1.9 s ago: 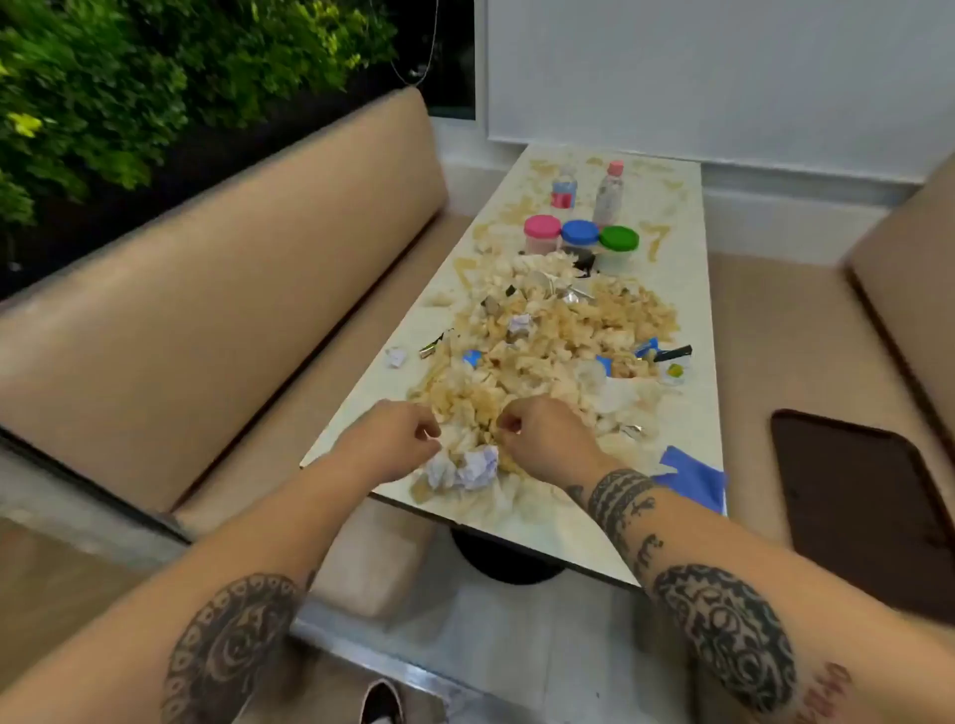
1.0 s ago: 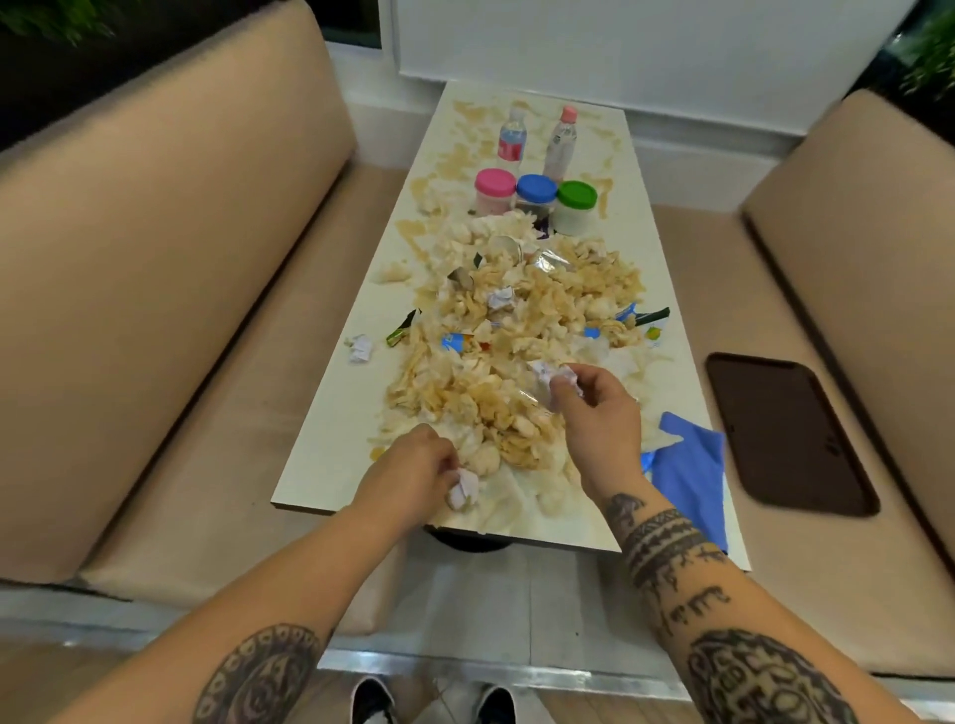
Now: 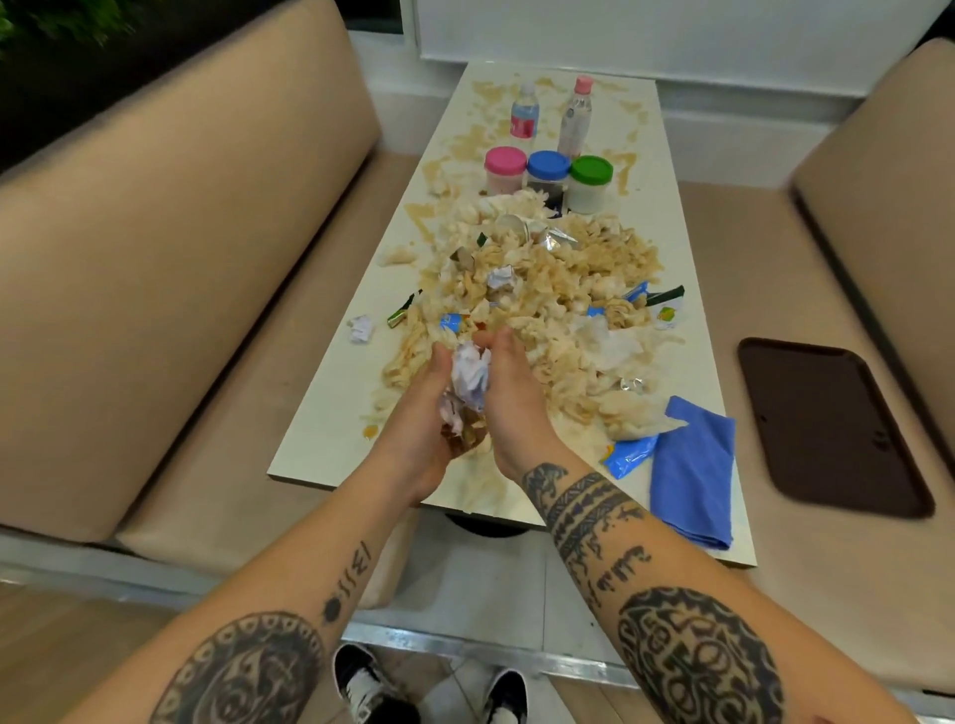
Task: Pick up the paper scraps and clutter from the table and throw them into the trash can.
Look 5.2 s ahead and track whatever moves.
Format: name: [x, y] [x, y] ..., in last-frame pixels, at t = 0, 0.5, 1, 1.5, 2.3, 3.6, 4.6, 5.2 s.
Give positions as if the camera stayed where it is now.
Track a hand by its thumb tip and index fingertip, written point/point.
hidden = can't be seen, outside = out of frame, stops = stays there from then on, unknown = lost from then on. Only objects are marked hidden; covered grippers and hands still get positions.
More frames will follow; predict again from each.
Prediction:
large crumpled white paper: [470, 375] [416, 436] [423, 474] [454, 481] [126, 671] hidden hidden hidden
thin cream tissue: [477, 481] [467, 480] [552, 471] [533, 468] [218, 613] hidden hidden hidden
stained crumpled tissue wad: hidden hidden [397, 411] [397, 411] [397, 411] [397, 411] [402, 395] [378, 401]
left hand: [449, 341]/[486, 347] [434, 411]/[411, 418] [438, 454]/[424, 446] [470, 459]/[459, 439] [138, 641]/[127, 660] [138, 530]/[139, 517] [403, 420]/[410, 400] [381, 379]/[372, 374]
right hand: [498, 325]/[468, 338] [476, 490]/[487, 454] [567, 448]/[569, 435] [537, 479]/[546, 478] [213, 599]/[193, 588] [178, 526]/[168, 529] [560, 446]/[552, 436] [477, 453]/[471, 423]

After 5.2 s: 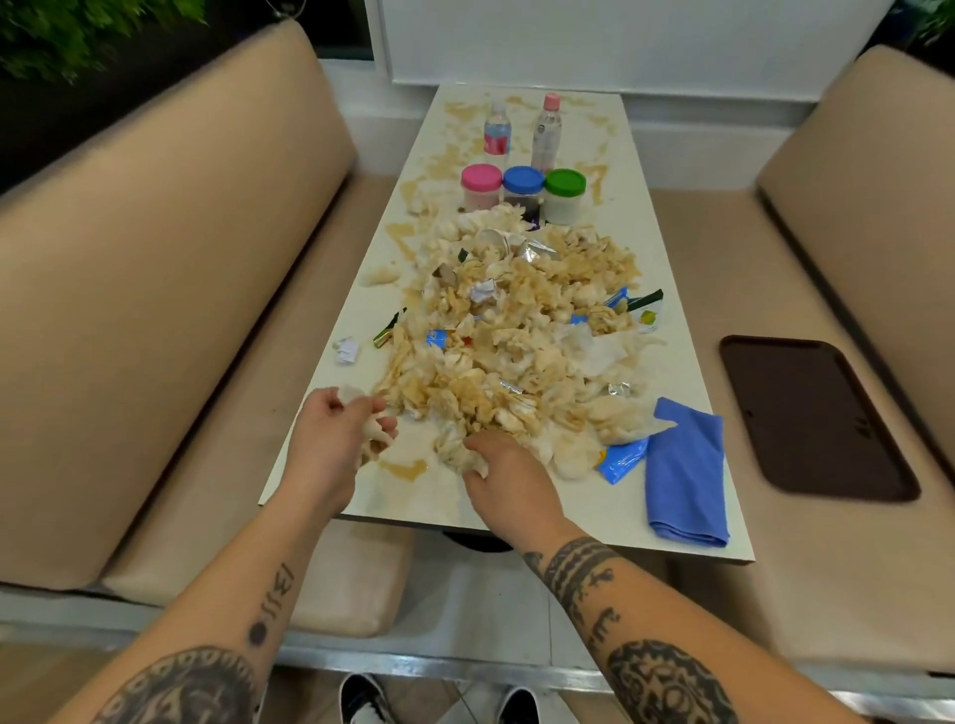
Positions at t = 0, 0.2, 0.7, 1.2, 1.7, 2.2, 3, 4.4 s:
stained crumpled tissue wad: [369, 422] [372, 465] [405, 428] [462, 442] [431, 427] [384, 461] [89, 615] hidden
off-white tissue wad: [460, 451] [457, 448] [513, 438] [634, 449] [564, 453] [561, 391] [196, 553] hidden
left hand: [370, 401]/[361, 395] [368, 426]/[363, 392] [430, 405]/[431, 433] [475, 439]/[468, 430] [452, 414]/[456, 410] [398, 438]/[402, 425] [95, 610]/[83, 590] [84, 505]/[93, 490]
right hand: [471, 469]/[464, 438] [466, 473]/[462, 445] [502, 437]/[502, 442] [615, 419]/[617, 436] [565, 465]/[571, 449] [572, 374]/[572, 386] [158, 545]/[141, 543] [135, 526]/[121, 530]

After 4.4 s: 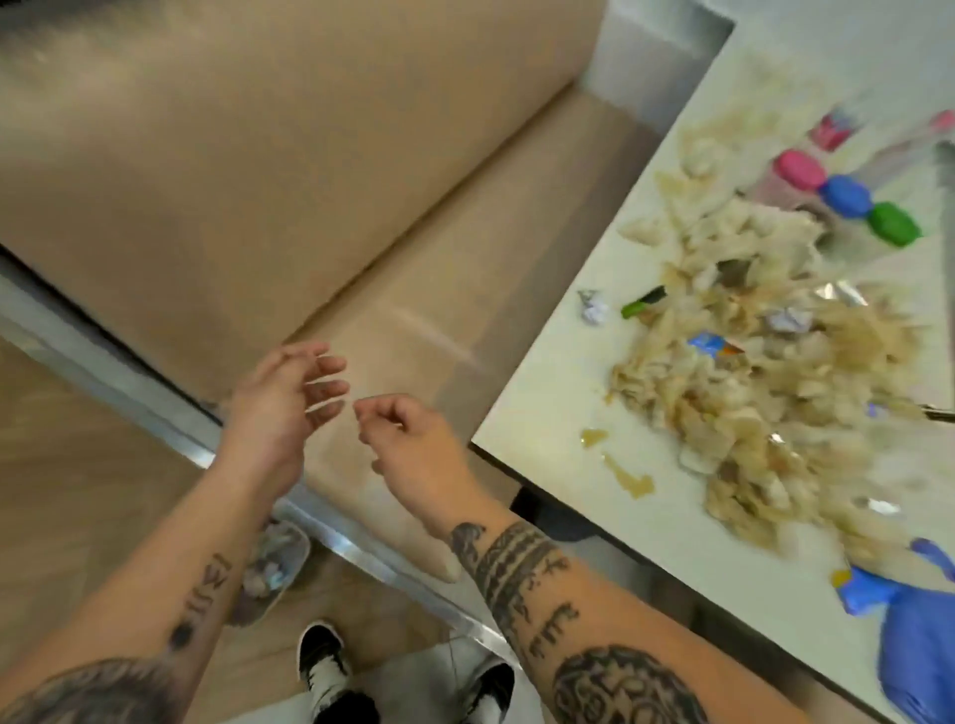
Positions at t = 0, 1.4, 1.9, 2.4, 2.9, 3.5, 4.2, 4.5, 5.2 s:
blue snack wrapper: [862, 590] [862, 590] [862, 590] [862, 590] [858, 611] [888, 588] [912, 582] outside [950, 574]
bunch of thin cream tissues: [865, 530] [893, 522] outside outside hidden hidden hidden [926, 581] [916, 526]
crumpled stained napkin: hidden hidden hidden [890, 521] [874, 466] [759, 443] [792, 470] [801, 500] [830, 438]
left hand: [309, 359]/[325, 348] [831, 545]/[854, 546] [871, 549]/[893, 513] [898, 535]/[871, 523] [945, 416]/[832, 400] [820, 406]/[759, 413] [818, 483]/[820, 475] [824, 511]/[817, 476] [847, 464]/[863, 450]
right hand: [364, 414]/[352, 413] outside outside outside [863, 586]/[884, 602] [904, 564]/[910, 532] [875, 555]/[898, 582] outside outside

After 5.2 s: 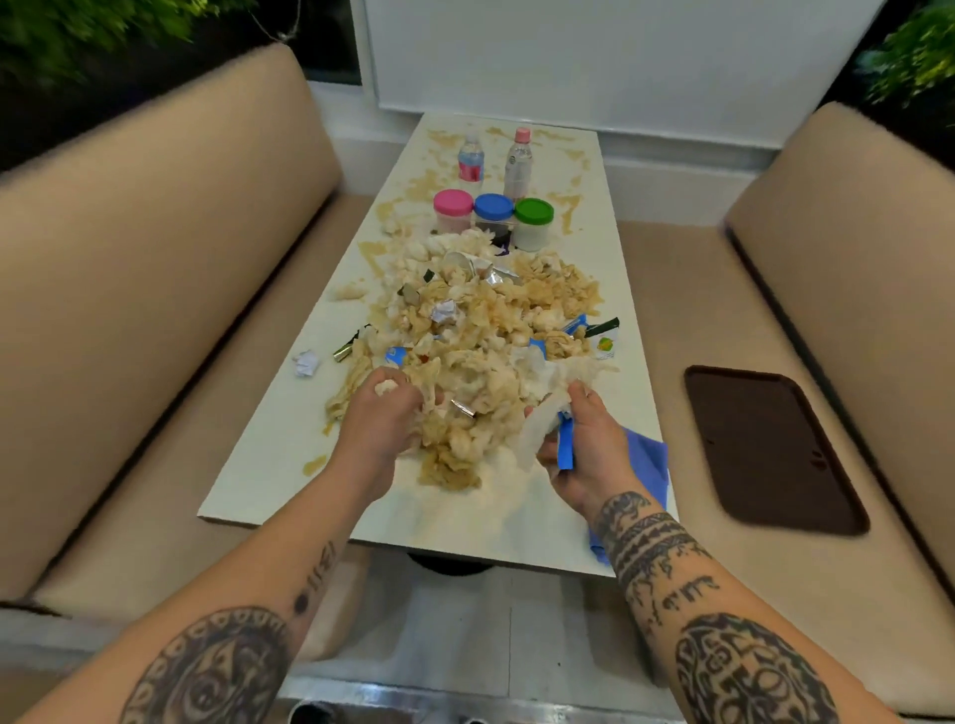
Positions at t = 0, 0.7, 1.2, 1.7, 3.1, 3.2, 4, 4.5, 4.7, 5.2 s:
blue snack wrapper: [566, 443] [87, 562] outside outside hidden hidden hidden hidden hidden hidden
bunch of thin cream tissues: [543, 419] [76, 520] outside outside hidden hidden hidden hidden hidden hidden
crumpled stained napkin: [391, 390] [3, 593] outside outside hidden hidden hidden hidden hidden hidden
cream crumpled tissue clump: hidden hidden hidden hidden hidden hidden [380, 396] [374, 385] [377, 378] [431, 360]
brown-stained tissue scraps: hidden hidden hidden hidden hidden hidden [339, 398] [339, 398] [339, 398] [363, 393]
left hand: [416, 401]/[408, 388] [19, 577]/[7, 574] outside outside [292, 382]/[307, 377] [287, 375]/[302, 370] [314, 372]/[328, 358] [281, 401]/[299, 393] [286, 400]/[295, 397] [365, 415]/[345, 399]
right hand: [569, 386]/[556, 380] [84, 530]/[80, 519] outside/[28, 715] [87, 714]/[105, 709] [431, 395]/[420, 388] [421, 391]/[413, 385] [398, 396]/[393, 386] [364, 419]/[367, 398] [375, 401]/[371, 389] [451, 353]/[458, 321]

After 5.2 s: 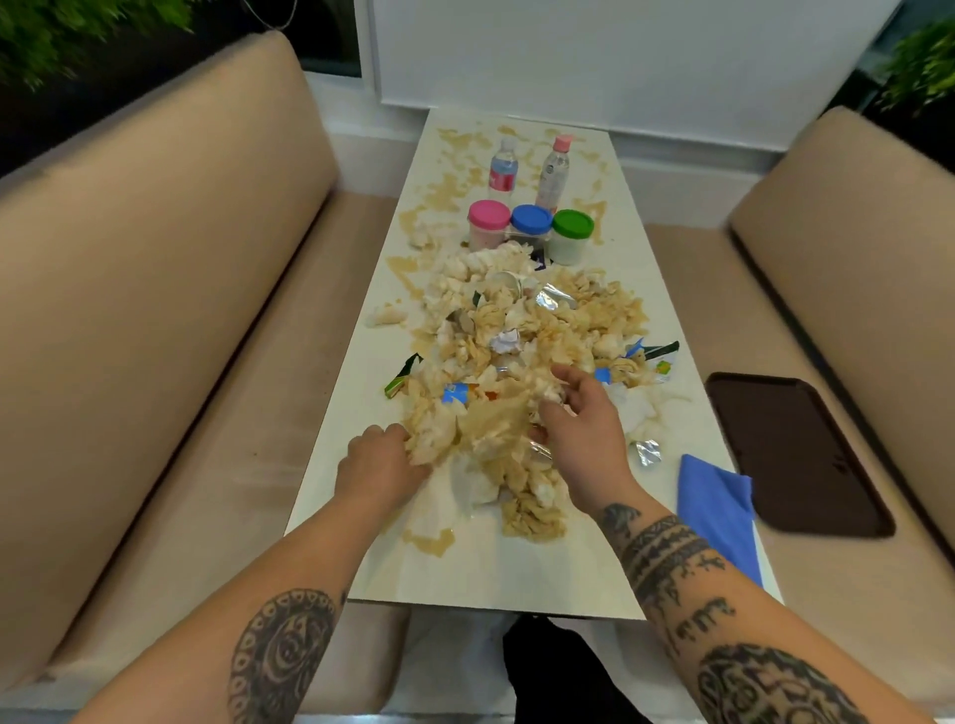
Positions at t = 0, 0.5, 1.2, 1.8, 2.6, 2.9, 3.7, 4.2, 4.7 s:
cream crumpled tissue clump: [525, 411] [564, 397] [606, 384] [428, 413] [453, 380] [399, 417] outside outside hidden
brown-stained tissue scraps: [427, 437] [431, 423] [386, 390] [343, 419] [386, 456] [330, 481] outside outside hidden
left hand: [431, 461]/[403, 441] [447, 409]/[408, 446] [404, 386]/[397, 387] [336, 388]/[344, 412] [378, 403]/[383, 409] [329, 417]/[325, 421] outside outside outside
right hand: [547, 402]/[551, 366] [571, 390]/[567, 378] [619, 365]/[609, 355] [444, 423]/[445, 404] [461, 371]/[470, 369] [378, 387]/[382, 392] outside outside outside

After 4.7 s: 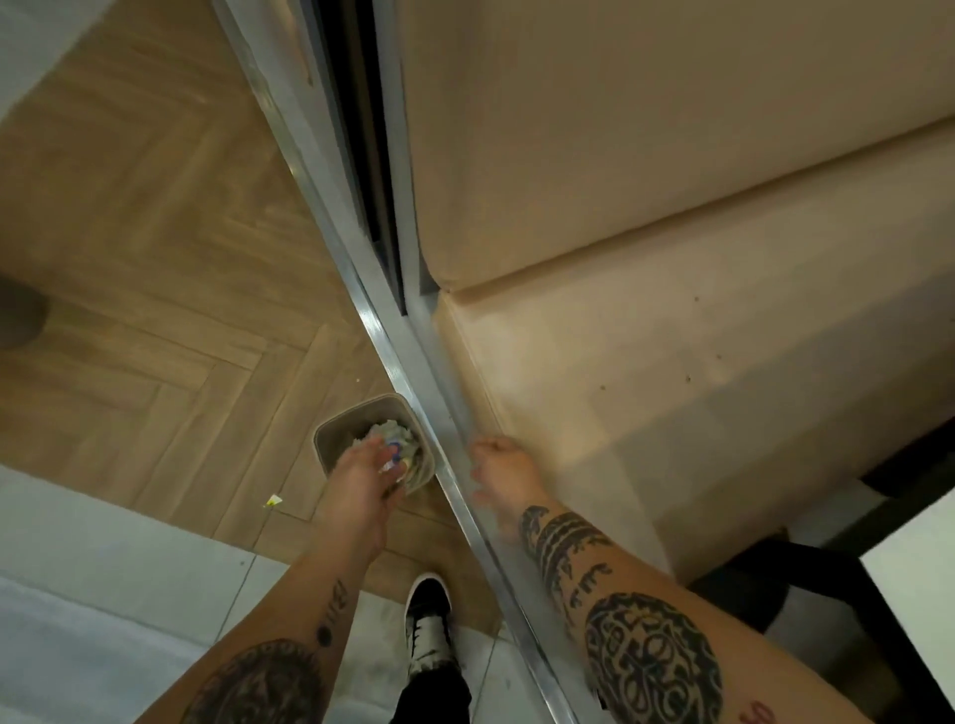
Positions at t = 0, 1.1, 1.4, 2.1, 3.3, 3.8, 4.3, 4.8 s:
left hand: [380, 441]/[388, 435] outside outside outside outside outside outside outside
right hand: [470, 451]/[461, 447] outside outside outside outside outside outside outside

